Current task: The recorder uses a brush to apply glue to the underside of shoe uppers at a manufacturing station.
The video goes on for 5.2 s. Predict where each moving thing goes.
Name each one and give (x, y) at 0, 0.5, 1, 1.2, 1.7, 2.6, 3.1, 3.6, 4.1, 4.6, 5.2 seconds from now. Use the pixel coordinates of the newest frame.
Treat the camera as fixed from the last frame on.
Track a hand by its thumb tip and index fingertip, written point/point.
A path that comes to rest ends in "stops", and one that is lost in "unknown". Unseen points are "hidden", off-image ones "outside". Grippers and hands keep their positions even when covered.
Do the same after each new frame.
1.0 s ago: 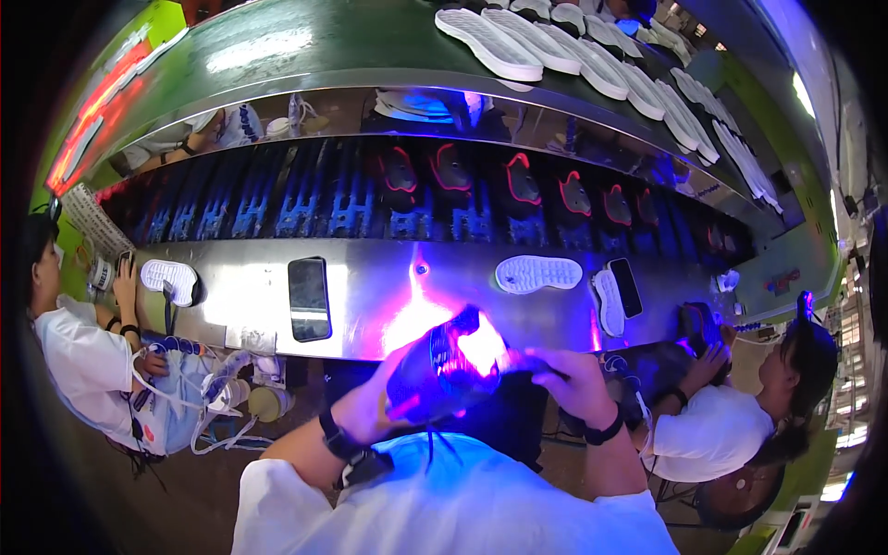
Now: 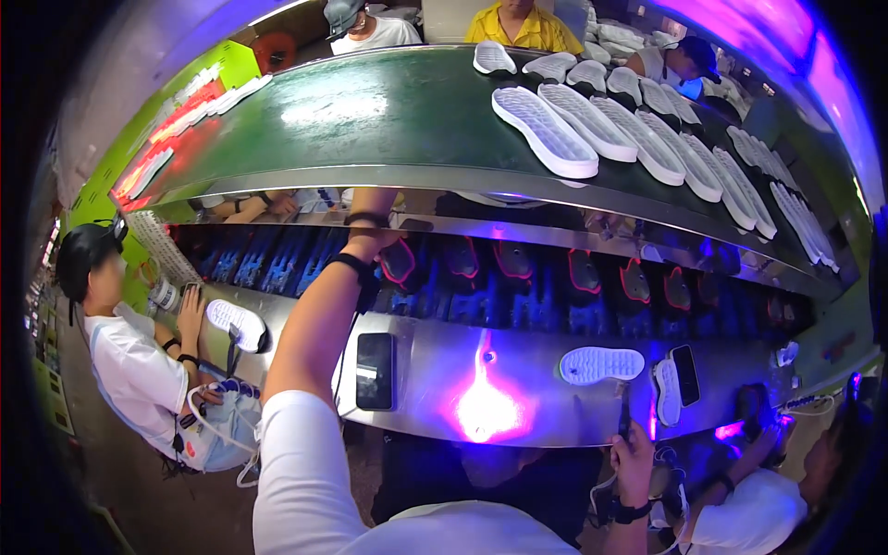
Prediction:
glue brush with dark handle: (624, 413) (610, 413) (626, 421) (643, 437) (633, 442) (567, 445) (563, 464) (570, 489) (588, 505) (626, 499) (640, 433)
black shoe upper with red trim: (513, 262) (513, 262) (513, 262) (514, 257) (557, 368) (505, 463) (508, 462) (520, 462) (549, 463) (587, 446) (589, 399)
left hand: (415, 239)/(406, 236) (480, 225)/(468, 204) (488, 217)/(479, 200) (502, 220)/(495, 217) (492, 308)/(497, 308) (497, 504)/(512, 486) (499, 503)/(516, 484) (526, 503)/(538, 471) (561, 490)/(575, 455) (604, 466)/(614, 422) (573, 431)/(591, 359)
right hand: (617, 440)/(626, 421) (602, 438)/(609, 420) (618, 442)/(627, 427) (638, 455)/(641, 444) (626, 457)/(630, 440) (567, 457)/(571, 441) (565, 479)/(565, 464) (573, 503)/(573, 486) (586, 521)/(587, 503) (618, 514)/(631, 494) (629, 448)/(639, 429)

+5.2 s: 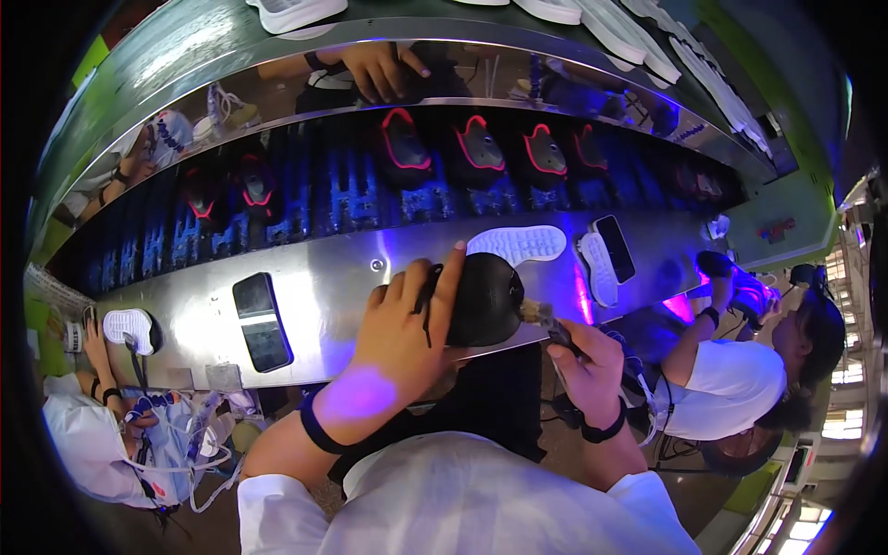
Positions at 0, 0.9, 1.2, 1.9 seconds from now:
glue brush with dark handle: (554, 329) (531, 339) (537, 328) (538, 370)
black shoe upper with red trim: (469, 300) (463, 384) (485, 380) (473, 380)
left hand: (462, 345)/(451, 247) (484, 435)/(470, 348) (490, 404)/(477, 346) (475, 389)/(466, 342)
right hand: (544, 351)/(550, 324) (543, 360)/(537, 324) (542, 351)/(540, 323) (546, 387)/(541, 362)

